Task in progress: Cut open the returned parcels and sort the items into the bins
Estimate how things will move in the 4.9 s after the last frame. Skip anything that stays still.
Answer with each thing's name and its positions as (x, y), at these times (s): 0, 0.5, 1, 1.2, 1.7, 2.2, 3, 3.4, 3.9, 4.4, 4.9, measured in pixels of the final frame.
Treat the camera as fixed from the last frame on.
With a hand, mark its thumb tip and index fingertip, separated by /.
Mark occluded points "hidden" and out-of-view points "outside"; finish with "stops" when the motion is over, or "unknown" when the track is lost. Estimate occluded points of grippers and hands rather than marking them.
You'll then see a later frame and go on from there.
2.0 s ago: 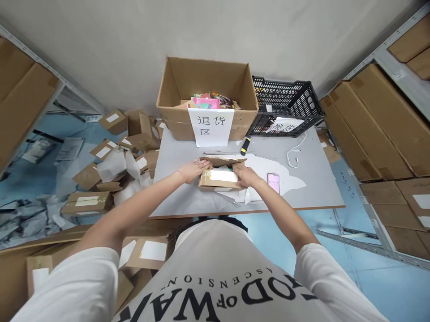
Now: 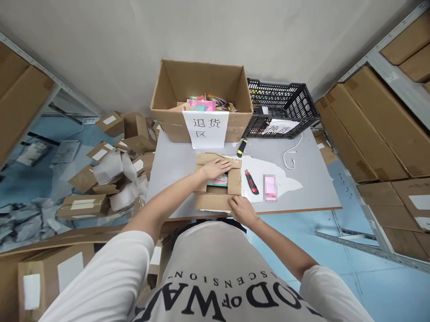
small opened cardboard shipping box: (218, 183) (217, 181) (210, 175) (207, 169) (207, 169) (205, 168) (208, 170) (207, 171) (206, 172) (195, 162) (193, 159)
green and white product carton: (219, 180) (219, 180) (219, 180) (219, 180) (219, 180) (201, 163) (196, 163) (193, 166) (200, 167) (205, 161) (244, 175)
left hand: (221, 175)/(232, 170) (210, 179)/(195, 163) unknown
right hand: (231, 209)/(229, 202) (224, 185)/(231, 168) (240, 169)/(235, 158) (237, 163)/(236, 154) (232, 163)/(233, 152) (195, 176)/(190, 166) (198, 172)/(192, 160) (199, 173)/(194, 163) (214, 165)/(210, 153) (233, 155)/(234, 137) (260, 179)/(264, 162)

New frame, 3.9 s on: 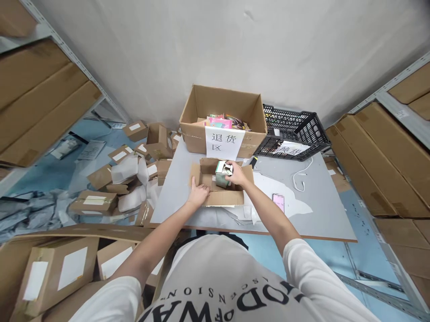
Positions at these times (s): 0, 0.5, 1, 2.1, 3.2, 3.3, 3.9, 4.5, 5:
small opened cardboard shipping box: (219, 182) (209, 172) (208, 169) stops
green and white product carton: (224, 174) (245, 164) (266, 182) (248, 196) (246, 197) (244, 196) (240, 198) (238, 202) (238, 201)
left hand: (209, 192)/(212, 190) (201, 184)/(202, 188) (197, 175)/(195, 180) (237, 207)/(234, 188) (239, 203)/(234, 191) (239, 203)/(234, 190) (238, 204)/(234, 190) (238, 205)/(233, 191) (238, 203)/(234, 187)
right hand: (227, 176)/(226, 164) (249, 168)/(251, 152) (273, 193)/(277, 178) (242, 204)/(240, 190) (242, 204)/(243, 186) (242, 204)/(243, 186) (240, 201)/(238, 193) stops

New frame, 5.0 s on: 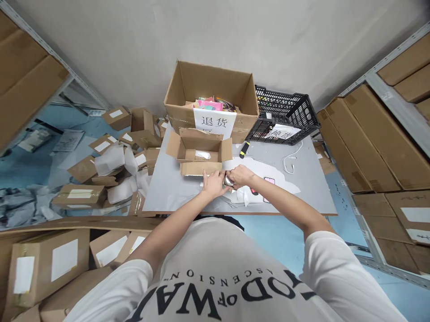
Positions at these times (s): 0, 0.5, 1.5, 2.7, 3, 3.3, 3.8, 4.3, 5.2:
green and white product carton: (228, 182) (234, 181) hidden hidden (244, 179) (244, 179) (244, 179) (236, 182) (231, 181)
light green water bottle: (229, 179) (239, 168) (241, 164) (235, 171) (235, 167) (236, 170) (246, 158) (240, 170) (230, 177)
left hand: (230, 187)/(226, 172) (230, 187)/(226, 169) (228, 182)/(235, 179) (220, 179)/(236, 183) (229, 188)/(226, 177) (221, 186)/(231, 185) (219, 179)/(222, 178) (226, 186)/(225, 184) (230, 188)/(224, 184)
right hand: (233, 186)/(230, 176) (253, 170)/(248, 158) (257, 152)/(239, 149) (254, 151)/(250, 144) (253, 149)/(259, 136) (254, 154)/(250, 140) (263, 150)/(266, 138) (249, 173)/(255, 158) (235, 182)/(230, 175)

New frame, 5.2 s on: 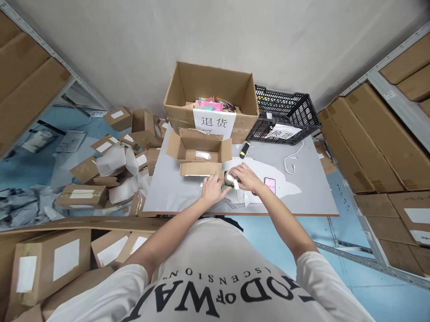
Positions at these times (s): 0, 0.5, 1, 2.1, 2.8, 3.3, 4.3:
green and white product carton: (230, 182) (231, 180) (234, 177) (237, 174) (232, 172) (239, 166) (300, 101)
left hand: (230, 188)/(224, 185) (225, 188)/(225, 183) (229, 188)/(230, 178) (233, 183)/(231, 179) (229, 181)/(229, 174) (212, 187)/(213, 180) (205, 175)/(200, 169)
right hand: (235, 182)/(230, 175) (238, 183)/(231, 182) (237, 188)/(233, 181) (236, 181)/(232, 175) (228, 186)/(226, 171) (233, 179)/(232, 165) (309, 96)/(320, 93)

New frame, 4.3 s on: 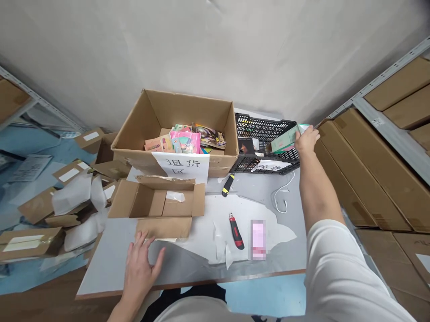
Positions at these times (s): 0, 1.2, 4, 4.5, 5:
green and white product carton: (288, 139) (278, 150) hidden hidden hidden
right hand: (297, 131)/(309, 127) (276, 148)/(288, 144) unknown

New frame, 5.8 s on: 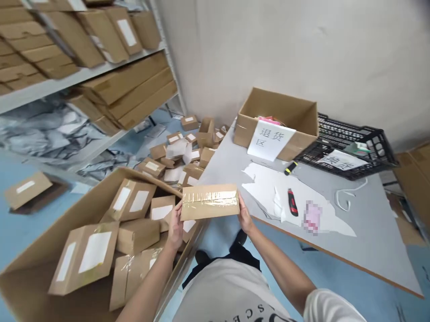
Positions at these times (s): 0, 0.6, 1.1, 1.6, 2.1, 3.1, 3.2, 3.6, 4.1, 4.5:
taped cardboard parcel with white labels: (210, 202) (273, 184) (270, 186) (269, 185) (267, 187) (263, 188) (263, 188) (265, 186) stops
left hand: (174, 228)/(182, 203) (254, 177)/(254, 176) (252, 180)/(252, 178) (253, 187)/(253, 185) (254, 179)/(253, 176) (245, 193)/(244, 184) (247, 195)/(245, 187) (250, 190)/(249, 187) (255, 181)/(252, 178) (254, 179)/(250, 178)
right hand: (243, 209)/(236, 191) (300, 195)/(291, 186) unknown

